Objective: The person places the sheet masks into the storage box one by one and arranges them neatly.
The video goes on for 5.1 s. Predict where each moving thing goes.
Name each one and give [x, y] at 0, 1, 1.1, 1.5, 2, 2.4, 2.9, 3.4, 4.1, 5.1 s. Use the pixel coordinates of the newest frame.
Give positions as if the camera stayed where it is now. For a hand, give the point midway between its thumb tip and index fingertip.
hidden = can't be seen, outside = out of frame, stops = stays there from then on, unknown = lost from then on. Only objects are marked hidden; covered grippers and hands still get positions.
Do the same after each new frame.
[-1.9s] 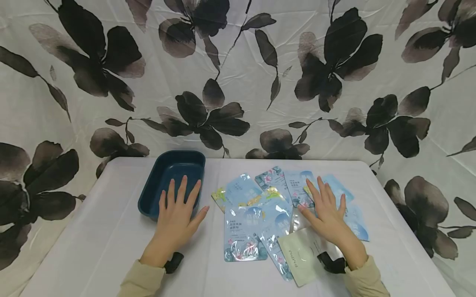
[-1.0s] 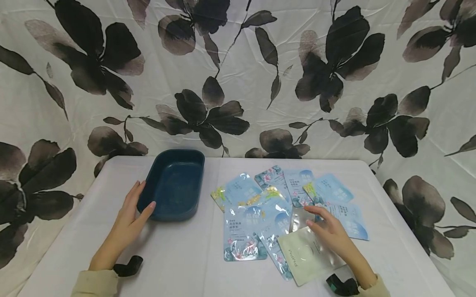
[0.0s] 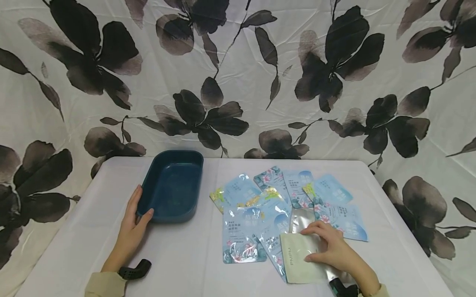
dark teal storage box: [171, 186] [176, 194] [178, 196] [180, 201] stops
pale green and silver sheet mask: [312, 258] [313, 265] [313, 265] [314, 266] [311, 265] [311, 251] [306, 225] [299, 205] [276, 181] [247, 158]
left hand: [142, 198] [144, 208] [144, 209] [148, 214] [151, 212] [153, 209] [157, 209] [157, 210] [159, 213] [160, 213]
right hand: [294, 244] [295, 247] [295, 248] [300, 249] [300, 242] [305, 232] [307, 213] [303, 197] [283, 175] [257, 152]

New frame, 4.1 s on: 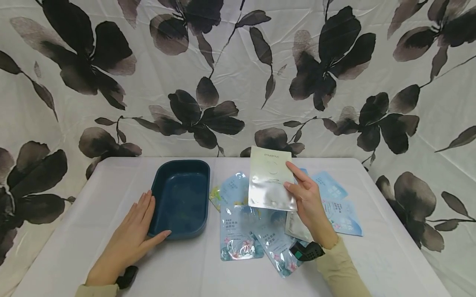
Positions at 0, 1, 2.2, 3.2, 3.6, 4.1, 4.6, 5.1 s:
pale green and silver sheet mask: [271, 179] [243, 156] [195, 159] [178, 192] [178, 196] [178, 200] [178, 201] [179, 204]
right hand: [279, 173] [253, 151] [203, 152] [184, 182] [185, 184] [179, 187] [177, 188] [175, 188]

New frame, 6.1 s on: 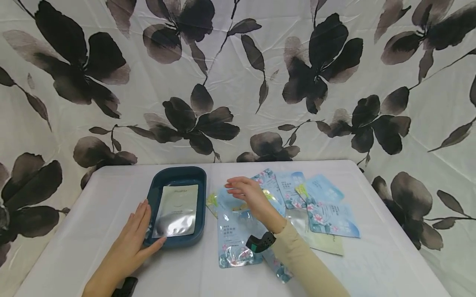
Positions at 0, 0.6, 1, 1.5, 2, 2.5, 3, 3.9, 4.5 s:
blue sheet mask with pink flowers: [239, 238] [239, 238] [239, 238] [239, 238] [237, 232] [234, 228] [231, 214] [228, 211] [227, 200]
right hand: [223, 182] [242, 189] [238, 195] [229, 221] [228, 222] [229, 216] [236, 201] [232, 203] [236, 194]

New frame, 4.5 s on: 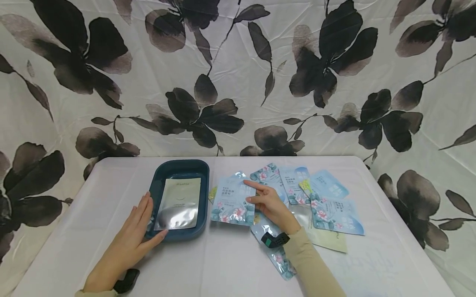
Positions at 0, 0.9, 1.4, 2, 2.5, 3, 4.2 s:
blue sheet mask with pink flowers: [234, 200] [210, 182] [189, 185] [177, 196] [176, 201] stops
right hand: [239, 189] [217, 170] [196, 170] [182, 179] [178, 181] [178, 181] [214, 168]

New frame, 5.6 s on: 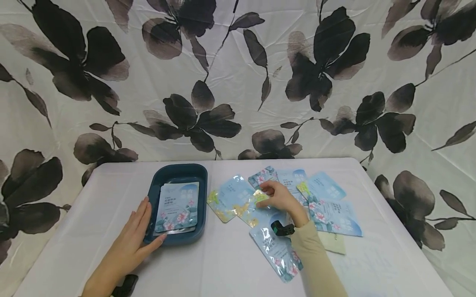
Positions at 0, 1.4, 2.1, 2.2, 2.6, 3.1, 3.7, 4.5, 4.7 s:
blue sheet mask with yellow flowers: [262, 213] [261, 212] [258, 206] [258, 205] [256, 200] [259, 194] [258, 187] [254, 183] [253, 182]
right hand: [251, 195] [252, 195] [255, 187] [255, 187] [255, 188] [260, 185] [262, 180] [257, 177] [255, 177]

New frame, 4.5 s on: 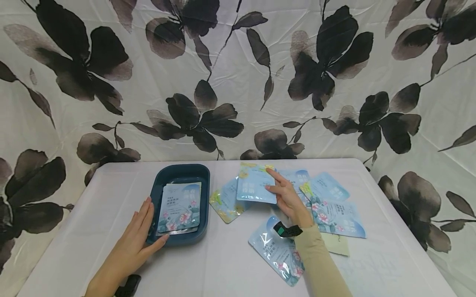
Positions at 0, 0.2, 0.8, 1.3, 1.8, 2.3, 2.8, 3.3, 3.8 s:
blue sheet mask with yellow flowers: [257, 183] [256, 182] [242, 178] [226, 174] [205, 178] [190, 188] [183, 199] [176, 209] [177, 208]
right hand: [259, 177] [258, 176] [246, 171] [232, 167] [212, 170] [196, 171] [188, 177] [181, 182] [186, 181]

